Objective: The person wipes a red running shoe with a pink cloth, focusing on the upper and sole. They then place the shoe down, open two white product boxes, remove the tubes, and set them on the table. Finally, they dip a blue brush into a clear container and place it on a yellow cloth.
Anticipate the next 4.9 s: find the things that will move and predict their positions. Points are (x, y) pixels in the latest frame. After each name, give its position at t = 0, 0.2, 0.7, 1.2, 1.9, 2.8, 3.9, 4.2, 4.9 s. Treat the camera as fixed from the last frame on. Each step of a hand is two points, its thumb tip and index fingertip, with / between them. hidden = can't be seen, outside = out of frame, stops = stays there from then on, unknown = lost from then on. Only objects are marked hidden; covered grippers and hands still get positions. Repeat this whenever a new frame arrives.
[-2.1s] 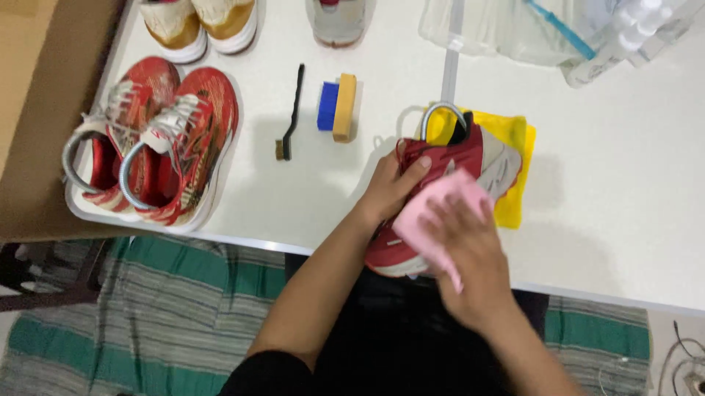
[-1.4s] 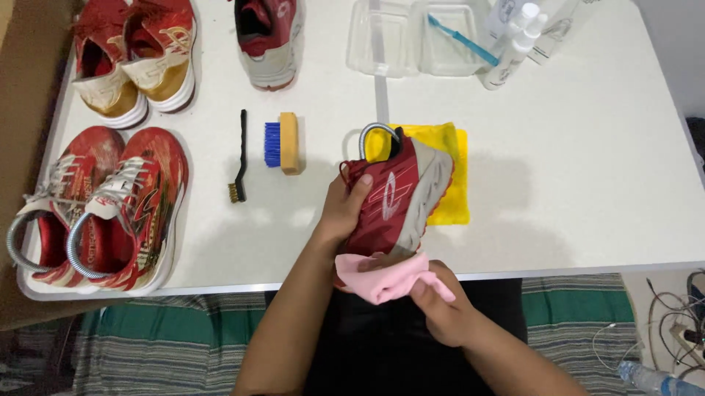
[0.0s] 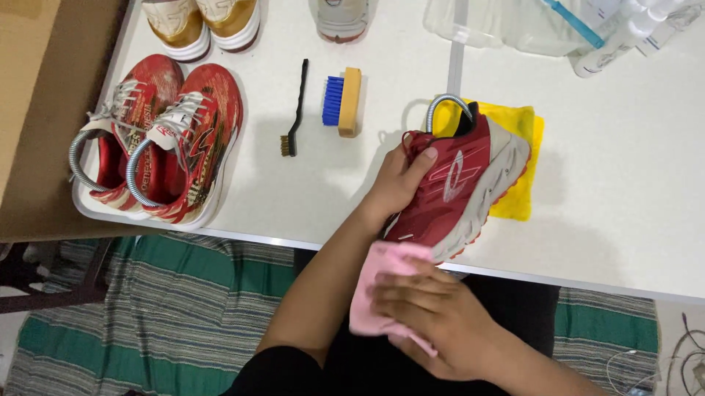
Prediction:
pink cloth: (388, 288) (417, 338) (478, 283) (544, 257) (451, 235) (544, 219) (549, 199) (543, 197) (541, 208)
right hand: (387, 337)/(369, 308) (434, 324)/(418, 332) (485, 301)/(493, 246) (558, 256)/(564, 231) (438, 254)/(438, 226) (553, 219)/(571, 192) (512, 203)/(530, 186) (508, 197)/(535, 187) (513, 224)/(526, 198)

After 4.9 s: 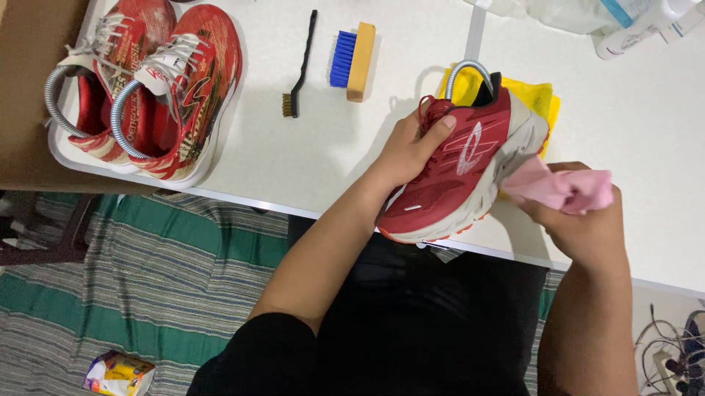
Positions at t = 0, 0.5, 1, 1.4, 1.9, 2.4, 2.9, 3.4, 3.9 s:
dark red running shoe with grey sole and shoe tree: (463, 163) (452, 167) (455, 163) (431, 136) (432, 134) (426, 123) (424, 136) (596, 198) (622, 161)
pink cloth: (560, 187) (520, 130) (389, 289) (463, 240) (524, 201) (502, 132) stops
left hand: (451, 117)/(454, 122) (452, 114)/(456, 121) (448, 118)/(444, 127) (412, 74)/(449, 86) (422, 70)/(465, 79) (403, 82)/(439, 55) (407, 80)/(436, 91) (661, 202)/(654, 148) (647, 143)/(630, 96)
right hand: (522, 205)/(538, 178) (528, 139)/(519, 112) (415, 306)/(382, 278) (499, 211)/(478, 203) (532, 203)/(556, 173) (530, 145)/(591, 135) (472, 200)/(491, 170) (456, 281)/(450, 274) (461, 282)/(454, 276)

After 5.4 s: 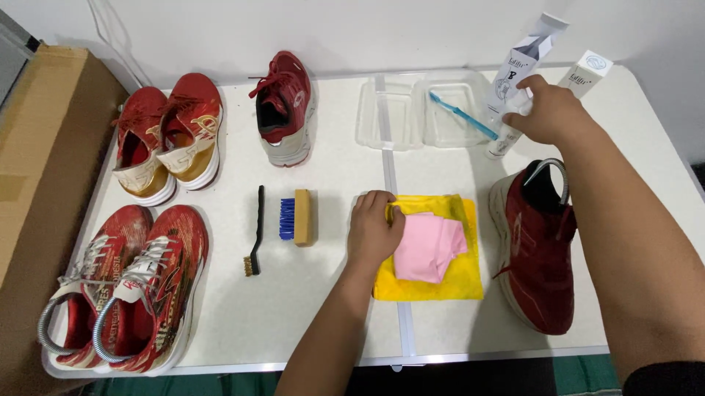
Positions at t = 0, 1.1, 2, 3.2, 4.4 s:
white product box marked B: (520, 70) (519, 74) hidden (361, 290) (391, 232)
white shoe care box with blue stripe: (582, 77) (563, 86) hidden (490, 255) (460, 244)
left hand: (394, 209)/(394, 202) (392, 210)/(391, 202) (390, 207)/(392, 200) (376, 304)/(367, 283) (375, 213)/(414, 225)
right hand: (505, 119)/(522, 86) (526, 66)/(559, 52) unknown

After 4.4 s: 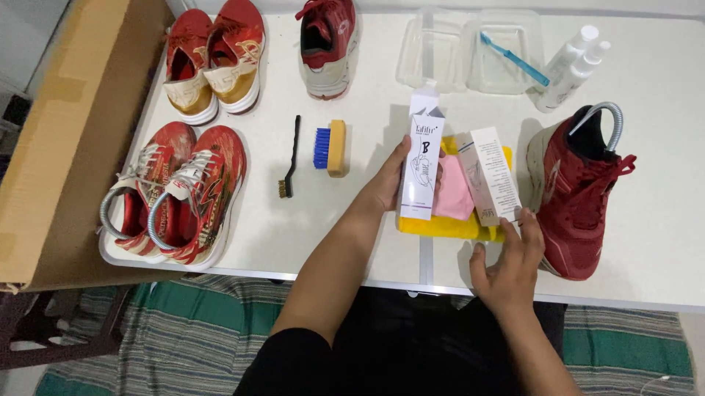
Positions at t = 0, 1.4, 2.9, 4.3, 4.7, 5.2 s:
white product box marked B: (421, 160) (424, 160) (426, 163) (434, 204) (430, 209) (439, 209)
white spray bottle with clear cap: (572, 78) (572, 78) (581, 93) (544, 196) (528, 202) (539, 198)
left hand: (408, 137)/(445, 156) (409, 125)/(450, 155) (413, 125)/(449, 157) (422, 174)/(456, 195) (429, 177)/(465, 203) (434, 181)/(462, 201)
right hand: (482, 243)/(504, 219) (662, 58)/(656, 24) (661, 65)/(657, 57) (622, 216)/(626, 211) (606, 223)/(614, 220) (601, 212)/(620, 205)

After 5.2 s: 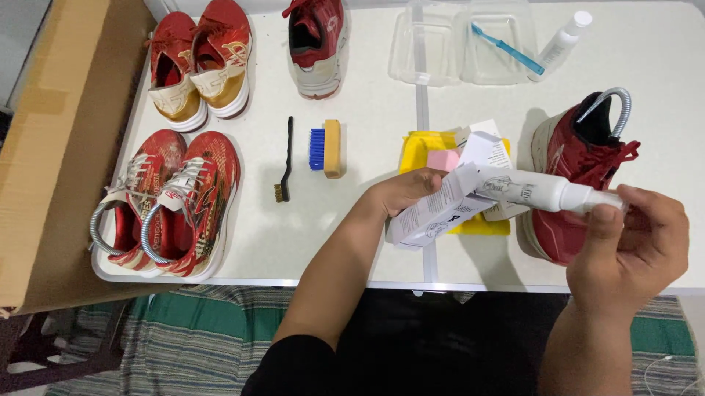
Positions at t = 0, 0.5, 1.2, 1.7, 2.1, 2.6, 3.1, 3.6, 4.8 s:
white product box marked B: (441, 207) (443, 202) (452, 196) (441, 209) (442, 212) (439, 213) (436, 215) (436, 218) (421, 174)
left hand: (435, 179)/(464, 198) (434, 175)/(462, 189) (443, 153)/(450, 136) (448, 156)/(460, 164) (447, 161)/(454, 139) (449, 156)/(463, 158) (450, 157)/(461, 159) (454, 163)/(467, 169) (442, 134)/(428, 128)
right hand: (609, 204)/(628, 195) (490, 195)/(493, 176) (447, 212)/(498, 172) (444, 220)/(480, 165) (443, 224)/(474, 172) (438, 221)/(477, 170) (439, 223)/(472, 167) (442, 223)/(477, 169) (460, 251)/(468, 240)

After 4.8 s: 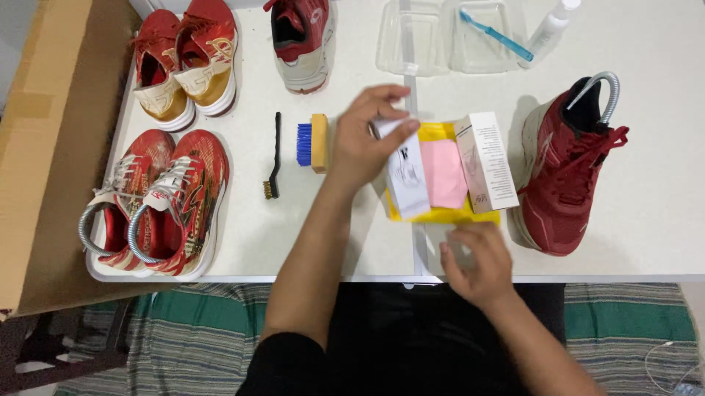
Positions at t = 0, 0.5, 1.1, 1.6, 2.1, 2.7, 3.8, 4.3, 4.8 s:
white product box marked B: (404, 168) (376, 94) stops
white shoe care box with blue stripe: (487, 162) (487, 162) (487, 162) (493, 162) (469, 138) (467, 135) (445, 125) (439, 141) (438, 132)
white bottle with white cap: (551, 31) (551, 31) (551, 31) (551, 31) (551, 31) (551, 31) (556, 31) (552, 54) (608, 220)
left hand: (419, 128)/(405, 122) (386, 84)/(381, 82) (405, 101)/(403, 74) (508, 224)/(508, 159) (474, 175)/(472, 155) (417, 140)/(419, 124) (412, 141)/(430, 127) (412, 143)/(431, 148) (402, 157)/(423, 144)
right hand: (443, 245)/(451, 234) (439, 245)/(438, 235) (438, 243)/(436, 237) (443, 248)/(439, 242) (435, 241)/(434, 242) (435, 240)/(431, 238) (543, 45)/(560, 34) (560, 23)/(588, 18) (675, 197)/(641, 185)

